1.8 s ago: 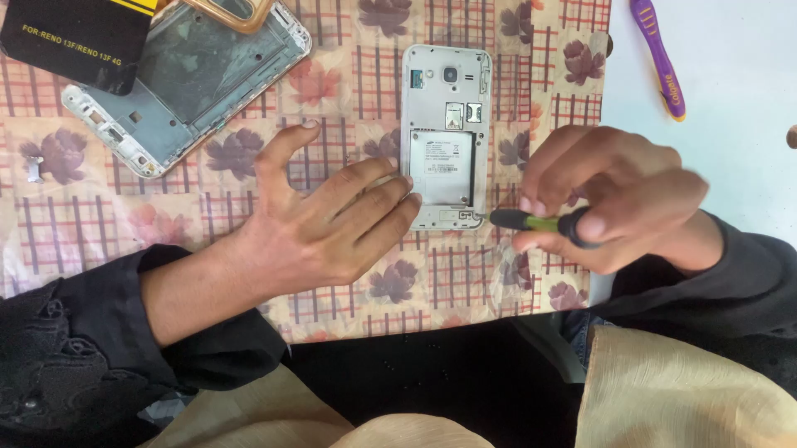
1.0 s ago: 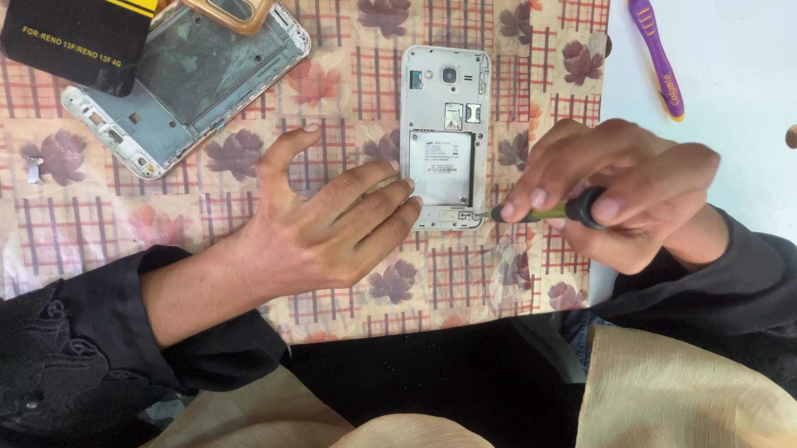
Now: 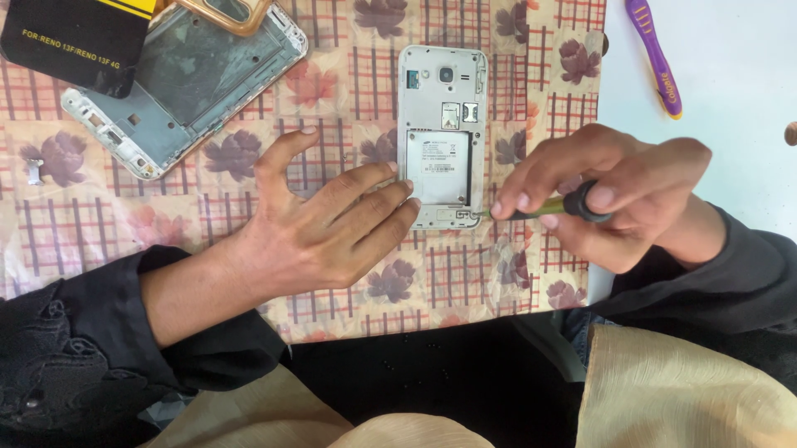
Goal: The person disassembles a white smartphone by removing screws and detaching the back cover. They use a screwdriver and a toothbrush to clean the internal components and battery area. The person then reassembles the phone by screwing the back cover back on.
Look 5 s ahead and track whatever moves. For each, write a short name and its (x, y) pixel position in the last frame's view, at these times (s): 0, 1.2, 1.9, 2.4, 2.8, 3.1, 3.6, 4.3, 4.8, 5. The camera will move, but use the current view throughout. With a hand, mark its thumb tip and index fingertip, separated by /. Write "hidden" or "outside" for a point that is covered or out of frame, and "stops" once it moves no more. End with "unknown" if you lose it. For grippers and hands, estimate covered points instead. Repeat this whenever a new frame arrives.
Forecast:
green and black screwdriver: (544, 207) (539, 222) (547, 288) (573, 56) (559, 63) (549, 44) (514, 15) (515, 16) (520, 17) (512, 17)
left hand: (402, 224)/(398, 213) (401, 225)/(403, 217) (428, 251)/(420, 247) (354, 152)/(341, 163) (388, 167)/(371, 169) (424, 232)/(443, 224) (424, 319)/(450, 281) (409, 234)/(408, 233) (407, 232)/(408, 236) (413, 238)/(408, 235)
right hand: (546, 224)/(593, 187) (519, 238)/(571, 215) (657, 308)/(542, 294) (548, 69)/(670, 27) (530, 78)/(638, 40) (525, 72)/(619, 3) (516, 48)/outside (496, 54)/outside (514, 47)/outside (501, 60)/outside

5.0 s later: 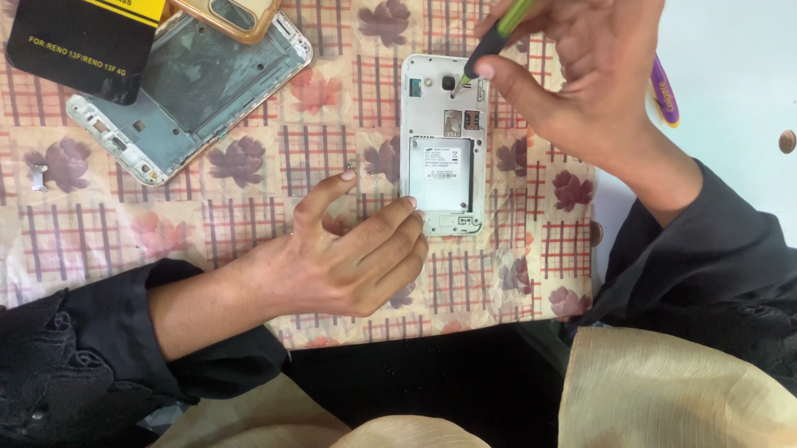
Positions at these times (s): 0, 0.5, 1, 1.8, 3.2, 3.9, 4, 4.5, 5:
green and black screwdriver: (508, 21) (517, 32) (524, 40) (552, 229) (524, 254) (519, 243) (534, 239) (585, 78) (487, 258)
white phone back cover frame: (445, 144) (445, 144) (445, 144) (445, 144) (439, 173) (441, 178) (442, 179) (541, 32) (531, 32)
left hand: (412, 240)/(407, 236) (416, 248)/(408, 238) (414, 249)/(406, 237) (353, 150)/(353, 157) (410, 250)/(410, 223) (408, 251)/(413, 228) (408, 256)/(426, 225) (404, 241)/(419, 212) (413, 277)/(404, 261)
right hand: (498, 63)/outside (492, 54)/outside (499, 73)/outside (521, 232)/(516, 219) (460, 244)/(452, 224) (443, 254)/(444, 224) (448, 253)/(457, 217) (537, 125)/(568, 93) (436, 248)/(436, 230)

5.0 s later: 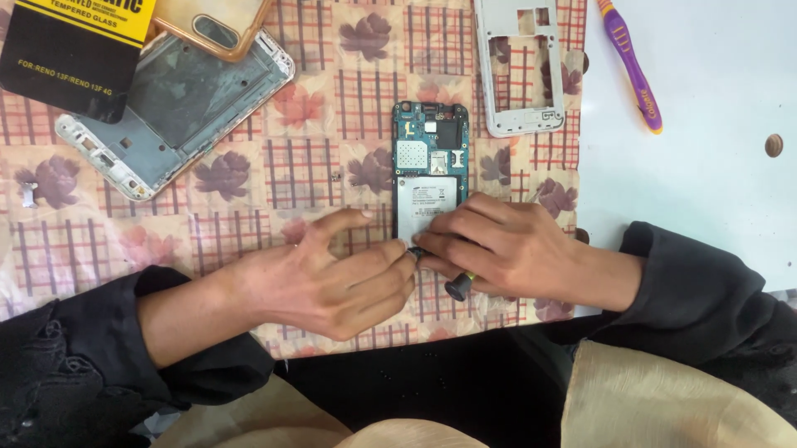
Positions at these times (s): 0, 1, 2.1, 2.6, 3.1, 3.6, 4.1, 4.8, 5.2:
green and black screwdriver: (476, 268) (487, 258) (599, 83) (583, 58) (554, 73) stops
left hand: (405, 287)/(396, 271) (404, 282)/(399, 264) (399, 284)/(397, 265) (399, 281)/(397, 262) (398, 283)/(398, 264) (403, 287)/(399, 264) (399, 278)/(417, 252) (398, 270)/(406, 247) (397, 268)/(405, 247)
right hand: (428, 258)/(427, 240) (440, 250)/(432, 240) (568, 109)/(553, 62) (571, 101)/(570, 66) (572, 150)/(558, 85) (437, 274)/(437, 237) (461, 268)/(470, 245) (446, 189)/(449, 140) (448, 170)/(456, 142)

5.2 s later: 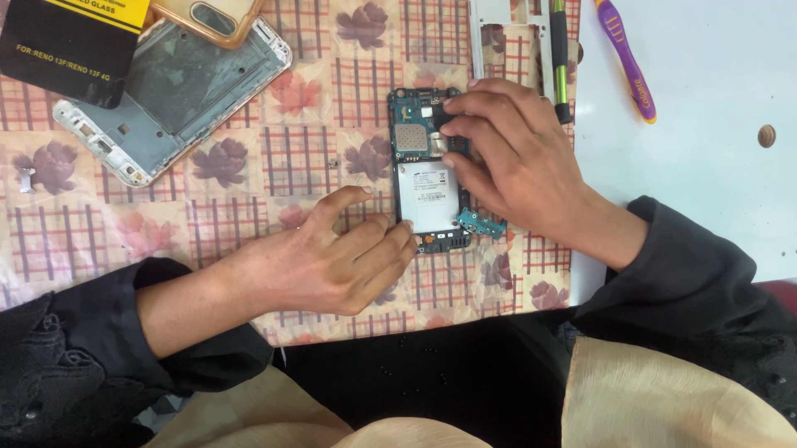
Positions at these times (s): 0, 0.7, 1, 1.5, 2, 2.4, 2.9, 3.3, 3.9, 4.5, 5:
blue-green circuit board: (433, 139) (462, 188) (473, 211) (514, 220) (534, 239) stops
purple and yellow toothbrush: (615, 29) (615, 29) (615, 29) (615, 29) (615, 29) (607, 31) (628, 39) (522, 155) (520, 149) (520, 162) (517, 159)
left hand: (397, 260)/(405, 238) (398, 260)/(404, 239) (399, 262)/(404, 241) (397, 262)/(405, 240) (395, 264)/(400, 242) (396, 261)/(397, 239) (400, 259)/(402, 230) (403, 272)/(395, 222) (400, 272)/(391, 220) stops
right hand: (448, 161)/(456, 132) (458, 212)/(446, 164) (462, 251)/(459, 188) (482, 260)/(460, 208) (501, 183)/(512, 169) (609, 43)/(623, 33) (619, 53)/(632, 35) (520, 157)/(481, 146) (510, 158)/(473, 146) (501, 160)/(463, 152) (495, 156)/(456, 145)

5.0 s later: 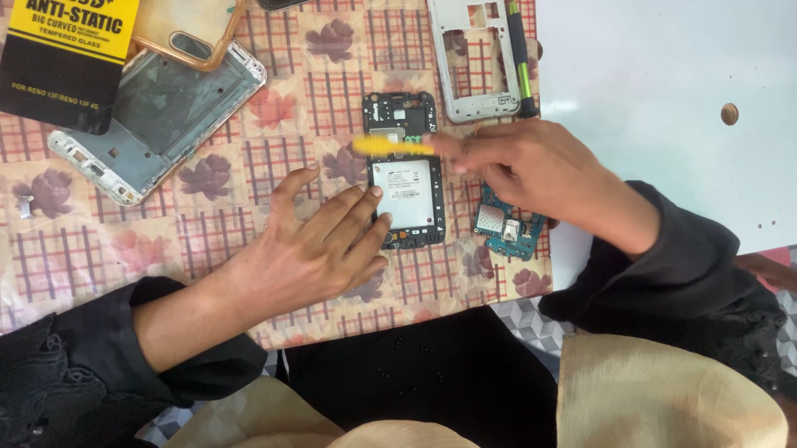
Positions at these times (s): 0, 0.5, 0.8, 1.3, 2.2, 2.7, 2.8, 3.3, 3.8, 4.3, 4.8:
purple and yellow toothbrush: (479, 152) (475, 148) (472, 151) (472, 155) (496, 136) (484, 144) (475, 136) (494, 131) (526, 134) (519, 129) (490, 139)
smartphone body with black chassis: (403, 169) (403, 169) (403, 169) (403, 169) (403, 169) (403, 169) (399, 172) (385, 160) stops
left hand: (382, 267)/(374, 218) (383, 267)/(375, 220) (383, 266)/(375, 219) (381, 270)/(373, 220) (387, 260)/(369, 222) (386, 261)/(366, 225) (386, 258)/(364, 223) (385, 247)/(354, 219) (373, 250)/(353, 217) (369, 246)/(353, 224) (365, 251)/(358, 227)
right hand: (473, 153)/(434, 144) (472, 154)/(432, 137) (464, 164)/(428, 138) (470, 161)/(429, 137) (492, 142)/(461, 122) (480, 147)/(448, 128) (472, 140)/(440, 119) (487, 134)/(477, 143) (532, 145)/(508, 141) (508, 135)/(488, 117) (491, 139)/(464, 111)

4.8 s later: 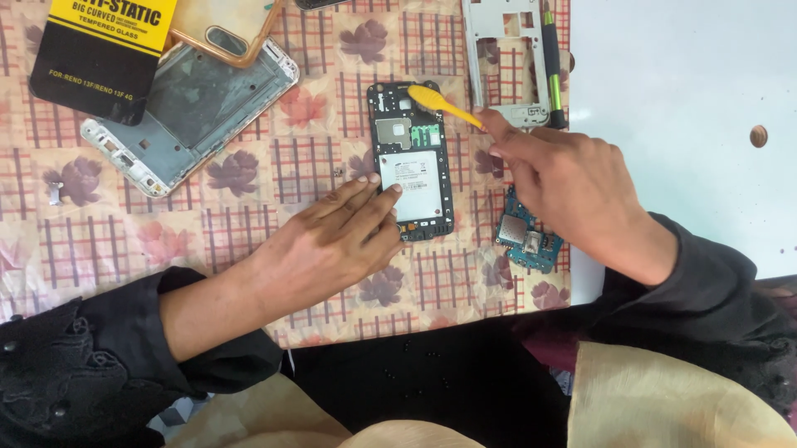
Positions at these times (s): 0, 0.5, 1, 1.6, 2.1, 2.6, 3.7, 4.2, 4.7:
blue-green circuit board: (533, 239) (533, 239) (533, 239) (533, 239) (533, 239) (533, 239) (533, 239) (514, 220) (453, 161)
purple and yellow toothbrush: (513, 143) (529, 157) (544, 222) (518, 251) (601, 59) (601, 72) stops
smartphone body with black chassis: (410, 161) (412, 160) (409, 157) (410, 158) (410, 158) (410, 158) (410, 158) (410, 158) (435, 192)
left hand: (382, 249)/(377, 225) (392, 246)/(380, 217) (392, 246)/(378, 216) (385, 236)/(415, 189) (389, 239)/(413, 196) (387, 244)/(403, 201) (381, 246)/(394, 215) (383, 241)/(393, 221) (405, 269)/(406, 248)
right hand: (514, 143)/(488, 114) (527, 162)/(501, 141) (542, 234)/(528, 226) (530, 266)/(484, 241) (617, 74)/(608, 24) outside (521, 175)/(533, 142) (510, 244)/(516, 196) (446, 191)/(452, 159)

